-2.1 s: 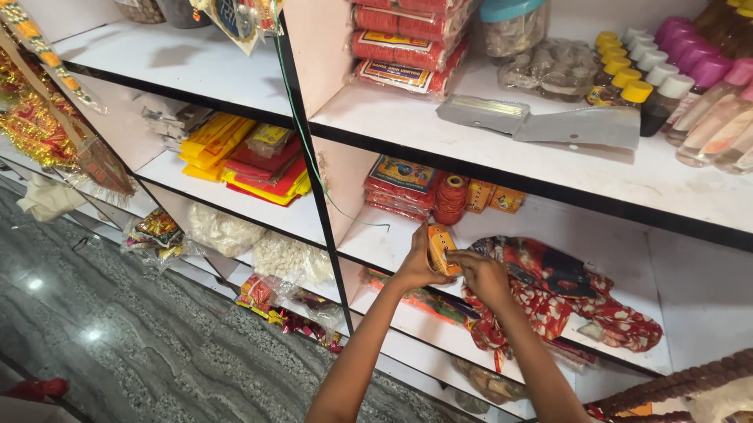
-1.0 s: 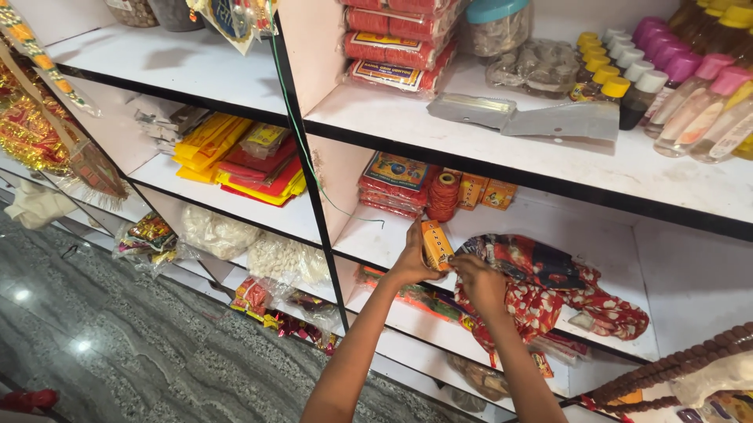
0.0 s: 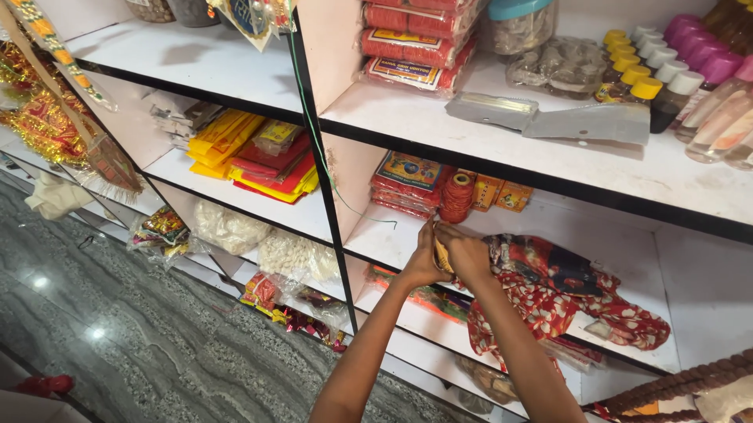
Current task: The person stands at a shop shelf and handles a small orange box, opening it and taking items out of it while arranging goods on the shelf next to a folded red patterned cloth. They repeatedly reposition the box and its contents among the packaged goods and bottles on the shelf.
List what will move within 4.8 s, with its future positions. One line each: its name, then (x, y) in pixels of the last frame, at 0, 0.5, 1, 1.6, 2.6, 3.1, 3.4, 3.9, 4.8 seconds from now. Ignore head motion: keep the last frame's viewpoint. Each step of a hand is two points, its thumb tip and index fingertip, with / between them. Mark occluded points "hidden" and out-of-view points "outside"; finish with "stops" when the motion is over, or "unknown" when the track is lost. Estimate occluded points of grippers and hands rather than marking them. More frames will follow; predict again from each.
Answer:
left hand: (453, 277)/(432, 213) (451, 276)/(428, 215) (453, 278)/(429, 216) (456, 277)/(429, 213) (451, 276)/(429, 214) (450, 274)/(427, 214) (455, 277)/(428, 213) (459, 278)/(432, 215) (451, 252)/(456, 230)
right hand: (452, 243)/(440, 227) (458, 253)/(442, 238) (468, 267)/(457, 256) (475, 273)/(464, 264) (450, 241)/(440, 230) (451, 245)/(442, 231) (467, 266)/(462, 253) (463, 263)/(467, 248) (474, 252)/(470, 241)

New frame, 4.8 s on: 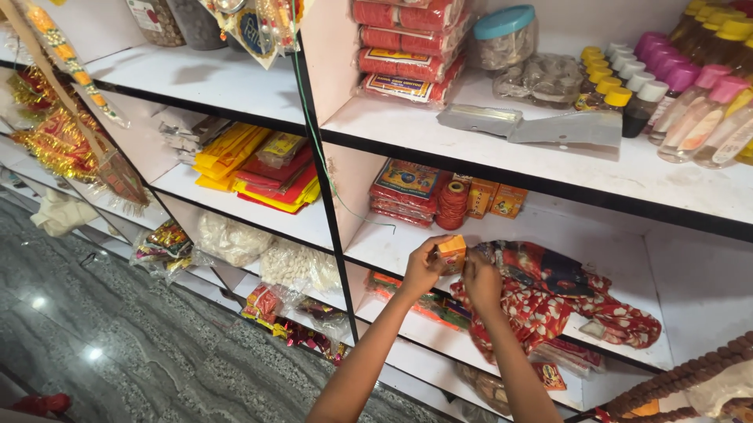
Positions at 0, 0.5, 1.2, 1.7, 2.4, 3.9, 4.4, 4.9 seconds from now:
small orange box: (452, 253) (445, 255) (448, 251) (448, 254) (440, 265) stops
left hand: (447, 259)/(451, 237) (449, 259)/(450, 226) (448, 258)/(450, 225) (440, 263)/(448, 223) (431, 279)/(420, 260) (434, 279)/(424, 258) (434, 280)/(424, 257) (434, 274)/(416, 237)
right hand: (469, 259)/(464, 248) (463, 250)/(453, 237) (465, 256)/(456, 237) (488, 265)/(486, 248) (474, 260)/(466, 249) (446, 281)/(430, 264) (452, 283)/(437, 263) (477, 278)/(474, 256)

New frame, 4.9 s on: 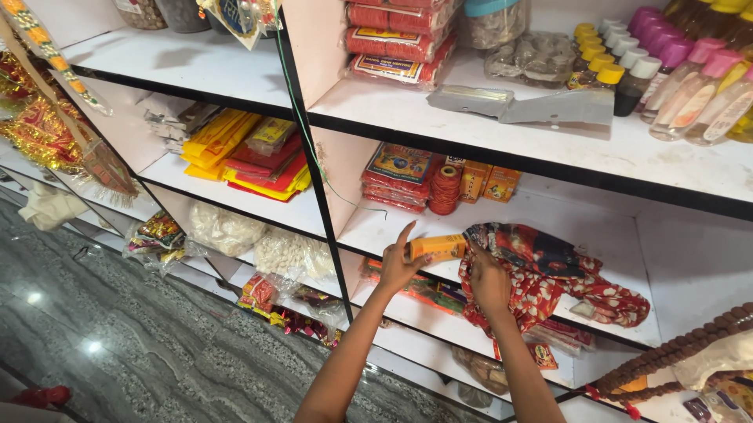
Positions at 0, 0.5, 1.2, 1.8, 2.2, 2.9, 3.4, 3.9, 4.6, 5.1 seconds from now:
left hand: (433, 259)/(414, 223) (430, 250)/(421, 231) (424, 247)/(423, 238) (422, 257)/(420, 240) stops
right hand: (476, 262)/(473, 241) (469, 262)/(469, 246) (470, 264)/(472, 248) (442, 251)/(433, 241) (472, 256)/(463, 243) (450, 248)/(440, 232) (456, 256)/(441, 236) (461, 258)/(441, 235) (462, 257)/(448, 234) (468, 261)/(452, 235)

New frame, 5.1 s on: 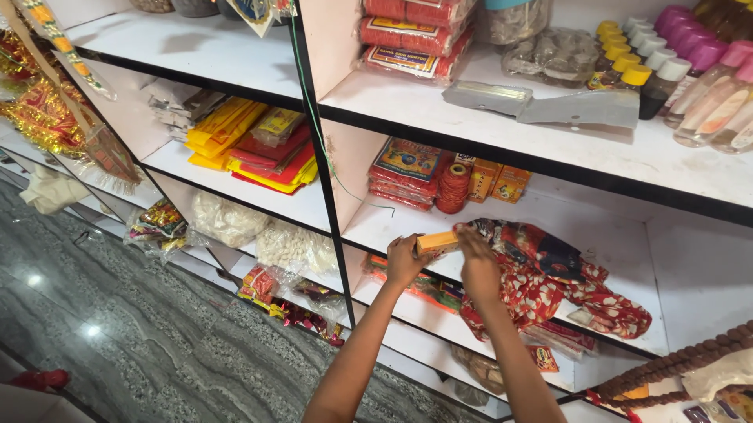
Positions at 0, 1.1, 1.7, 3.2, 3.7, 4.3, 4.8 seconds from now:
left hand: (433, 254)/(425, 237) (434, 255)/(424, 236) (432, 255)/(424, 244) (425, 243)/(410, 221) (427, 258)/(420, 224) stops
right hand: (476, 258)/(461, 232) (466, 257)/(449, 229) (455, 259)/(432, 232) (457, 253)/(458, 245) (467, 244)/(466, 237) (450, 257)/(443, 244) (431, 262)/(415, 244)

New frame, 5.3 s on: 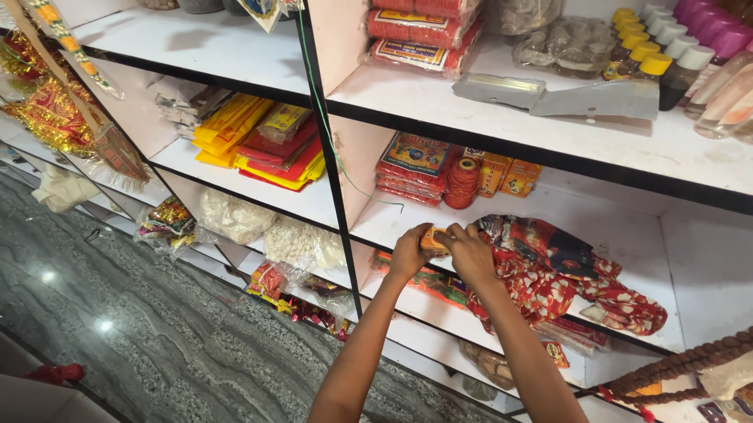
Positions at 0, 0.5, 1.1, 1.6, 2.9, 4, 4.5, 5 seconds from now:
small orange box: (442, 242) (446, 241) (446, 240) (444, 241) (453, 239) (454, 240) (446, 228) (460, 229)
left hand: (437, 254)/(430, 224) (437, 253)/(431, 225) (437, 253)/(431, 225) (437, 254)/(429, 225) (436, 255)/(433, 229) (433, 253)/(433, 232) (444, 229)/(438, 204) (465, 238)/(460, 219)
right hand: (450, 247)/(434, 236) (468, 252)/(450, 237) (460, 246)/(456, 236) (455, 245)/(448, 233) (453, 246)/(444, 237) (454, 254)/(447, 231) (494, 251)/(492, 237) (478, 234)/(471, 214)

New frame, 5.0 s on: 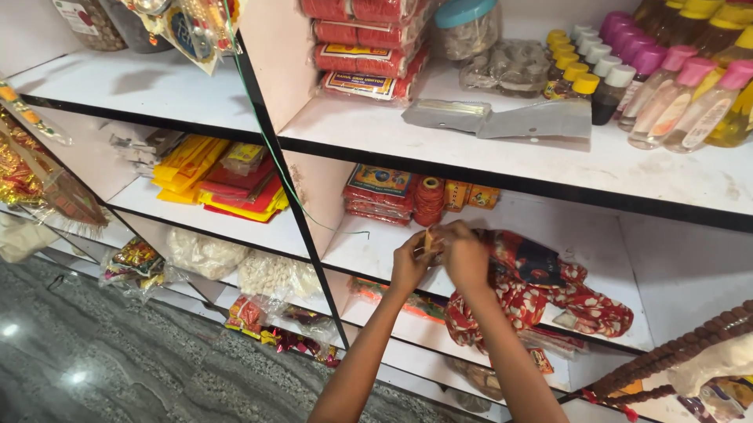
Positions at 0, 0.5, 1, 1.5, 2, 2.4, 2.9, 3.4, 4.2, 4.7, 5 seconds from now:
small orange box: (431, 242) (430, 244) (440, 243) (420, 263) stops
left hand: (436, 250)/(430, 232) (433, 253)/(429, 233) (435, 254)/(430, 233) (410, 272)/(402, 240) (414, 283)/(399, 255) stops
right hand: (446, 246)/(437, 226) (447, 244)/(433, 234) (463, 232)/(458, 229) (441, 257)/(440, 250) (436, 263)/(435, 257) (434, 261)/(427, 254) (443, 260)/(438, 253) (426, 269)/(421, 259) (436, 261)/(431, 252) (437, 263)/(434, 251) (433, 270)/(423, 256)

